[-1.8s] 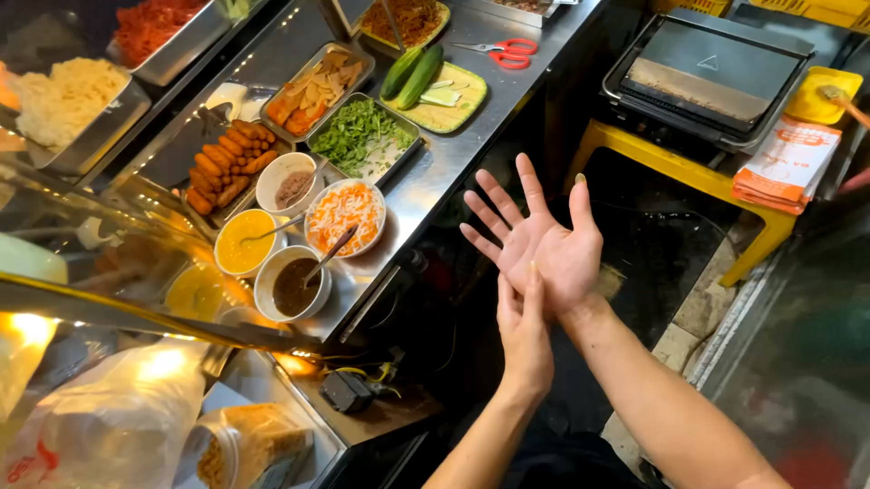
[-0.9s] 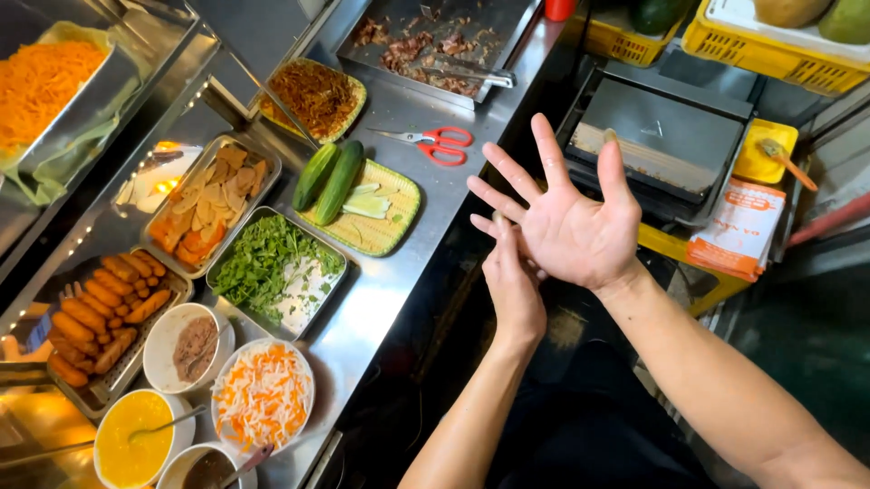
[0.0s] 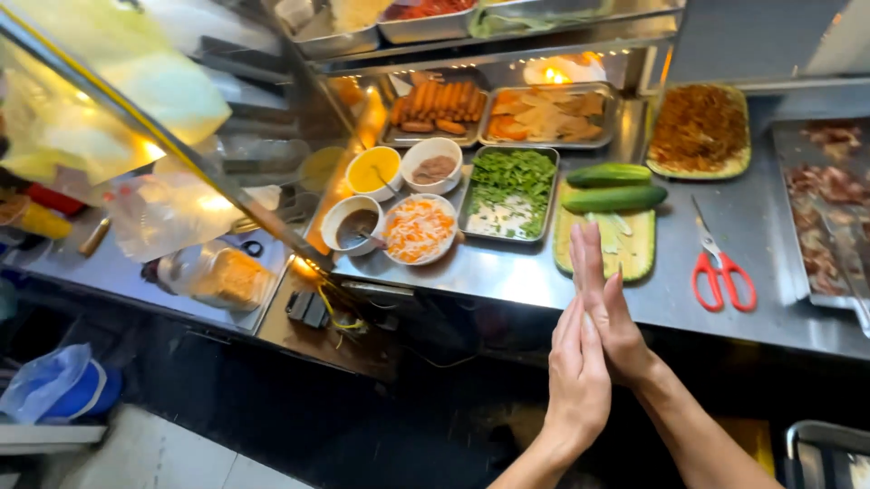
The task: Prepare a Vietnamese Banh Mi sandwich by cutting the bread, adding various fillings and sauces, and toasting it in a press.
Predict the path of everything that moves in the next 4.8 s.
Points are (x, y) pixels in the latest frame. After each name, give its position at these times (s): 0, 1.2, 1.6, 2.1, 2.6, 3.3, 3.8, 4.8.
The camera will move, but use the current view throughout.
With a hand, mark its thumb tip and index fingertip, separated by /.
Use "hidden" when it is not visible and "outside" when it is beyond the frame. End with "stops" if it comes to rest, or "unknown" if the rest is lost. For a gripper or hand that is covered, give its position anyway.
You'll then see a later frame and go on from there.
left hand: (587, 323)/(585, 294) (398, 330)/(417, 303) (463, 322)/(511, 316) outside/(799, 479) (748, 487)/outside (770, 480)/(787, 476) outside outside
right hand: (621, 281)/(591, 223) (399, 321)/(407, 297) (533, 330)/(543, 308) outside/(704, 480) outside (666, 477)/(654, 463) (711, 224)/(692, 197) outside

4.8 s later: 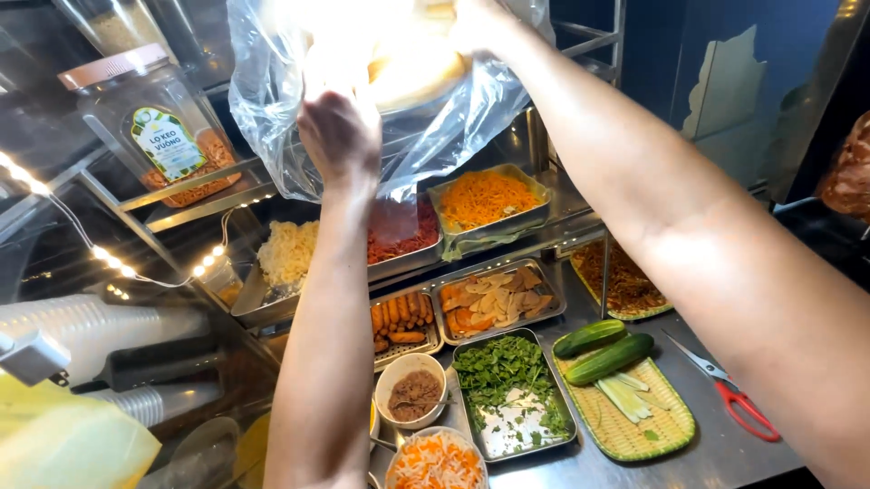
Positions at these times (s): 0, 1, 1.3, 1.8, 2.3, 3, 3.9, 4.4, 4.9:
bread roll: hidden hidden (599, 122) (704, 402) (637, 461) outside outside outside outside
red-handled scissors: (727, 388) (727, 388) (727, 388) (727, 388) (720, 405) outside outside outside outside
clear plastic bag of bread rolls: (381, 95) (386, 97) (371, 117) (385, 240) hidden hidden hidden hidden hidden
left hand: (344, 91)/(354, 95) (360, 88)/(354, 79) (393, 89)/(360, 81) (700, 414)/(704, 423) (608, 462)/(633, 442) outside outside outside outside
right hand: (449, 44)/(446, 21) (459, 23)/(465, 11) (641, 166)/(655, 100) (771, 360)/(726, 311) (744, 442)/(734, 391) outside outside outside outside

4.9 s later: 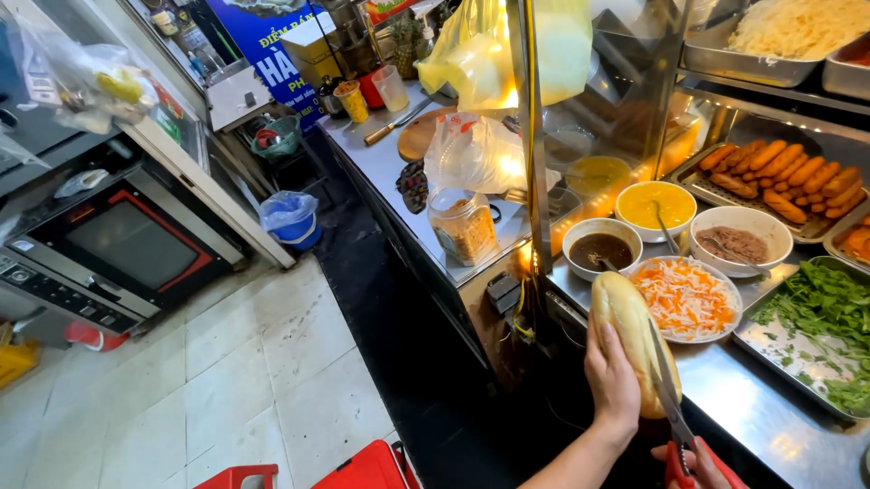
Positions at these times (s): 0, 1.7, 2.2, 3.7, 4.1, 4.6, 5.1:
bread roll: (635, 342) (655, 411) (626, 380) (600, 260) (621, 245) (577, 235) (544, 248)
left hand: (609, 326)/(600, 305) (638, 407)/(645, 385) (612, 397)/(585, 356) (587, 296)/(570, 237) (605, 272)/(595, 227) (551, 263)/(547, 225) (516, 274)/(522, 233)
right hand: (690, 442)/(658, 448) (818, 465)/(816, 438) (625, 387)/(660, 350) (606, 297)/(621, 232) (633, 279)/(649, 214) (577, 272)/(619, 227) (540, 285)/(591, 236)

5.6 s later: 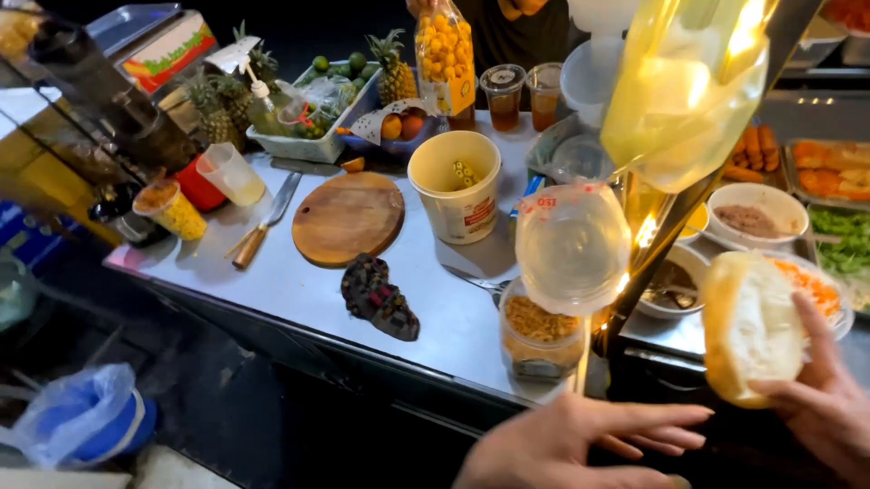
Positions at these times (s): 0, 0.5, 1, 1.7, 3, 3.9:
bread roll: (752, 329) (800, 453) outside outside outside (779, 315)
clear bag of yellow fruit pieces: (444, 61) (454, 62) (473, 80) (474, 124) hidden hidden
left hand: (646, 455)/(663, 381) (475, 91)/(425, 64) (489, 90)/(443, 66) (463, 124)/(454, 121) outside (816, 378)/(742, 303)
right hand: (756, 392)/(781, 303) (815, 465)/(783, 422) (542, 160)/(484, 129) outside outside (805, 347)/(794, 293)

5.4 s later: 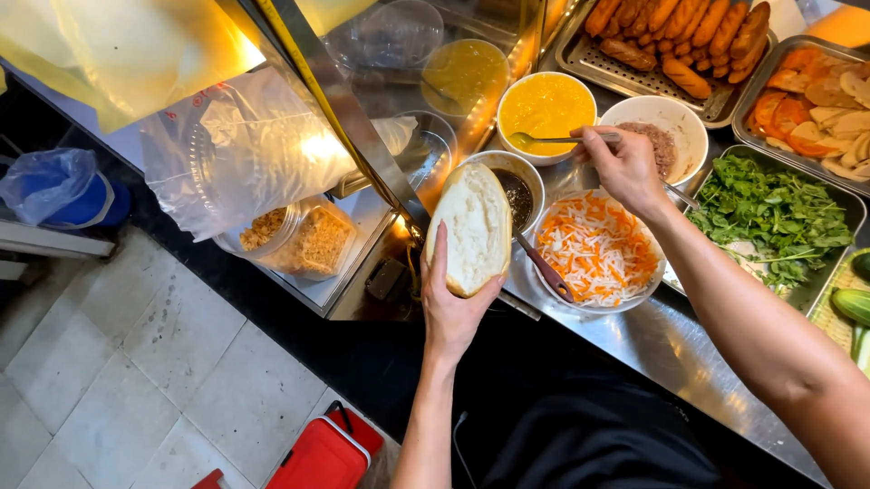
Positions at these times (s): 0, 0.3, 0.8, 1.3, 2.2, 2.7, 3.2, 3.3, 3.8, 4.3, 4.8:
bread roll: (470, 228) (481, 210) (488, 184) (496, 191) (468, 196) (506, 192) (518, 193) (528, 188) (599, 155) (597, 164) (549, 186)
metal butter spoon: (557, 139) (564, 143) (545, 252) (544, 193) (621, 94) stops
metal pâté spoon: (680, 196) (680, 196) (680, 196) (680, 196) (680, 196) (670, 134) (677, 182) (684, 185) (655, 151) (698, 159) (679, 156)
left hand: (500, 280)/(439, 222) (510, 261)/(452, 197) (521, 244)/(459, 176) (525, 251)/(463, 184) (508, 256)/(432, 199) (536, 256)/(468, 190) (543, 253)/(482, 185) (552, 247)/(493, 177) (616, 220)/(563, 136) (602, 245)/(559, 155) (567, 257)/(514, 179)
right hand: (586, 133)/(574, 136) (619, 137)/(601, 141) (611, 276)/(597, 263) (600, 239)/(583, 221) (617, 176)/(640, 131) (676, 144)/(675, 140) (670, 182)/(664, 176) (685, 184)/(673, 181) (691, 192)/(683, 179) (756, 165)/(734, 160) (680, 156)/(675, 149)

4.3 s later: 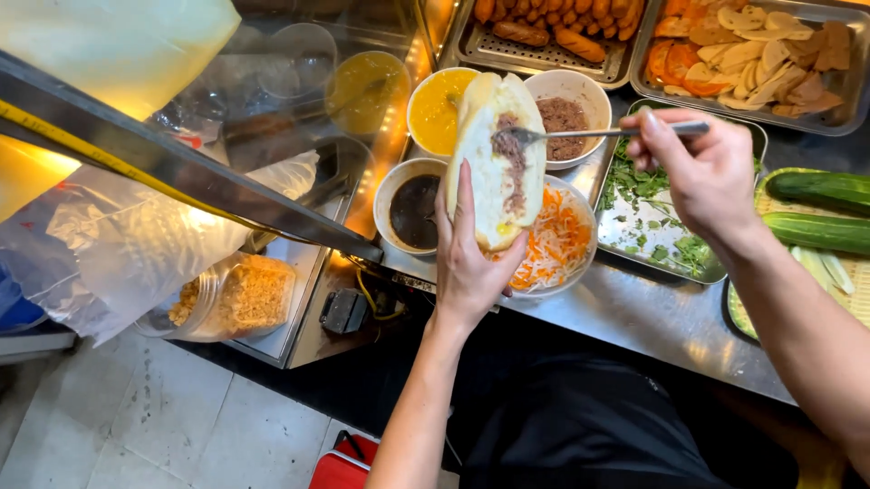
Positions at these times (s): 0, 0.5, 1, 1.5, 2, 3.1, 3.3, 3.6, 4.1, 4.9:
bread roll: (498, 160) (461, 191) (456, 190) (461, 164) (447, 152) (488, 188) (545, 199) (734, 305) outside outside
metal pâté spoon: (591, 133) (586, 126) (587, 151) (582, 151) (532, 213) (571, 132) (602, 146) stops
left hand: (526, 236)/(456, 162) (498, 254)/(423, 192) (498, 249)/(415, 186) (501, 221)/(422, 159) (493, 222)/(406, 153) (523, 273)/(441, 196) (566, 293)/(492, 201) (716, 406)/(695, 284) outside outside
right hand: (645, 126)/(626, 125) (586, 127)/(581, 120) (601, 150)/(589, 148) (625, 159)/(608, 155) (611, 236)/(599, 229) (604, 135)/(605, 121) (638, 169)/(644, 139) (792, 342)/(787, 285) outside outside

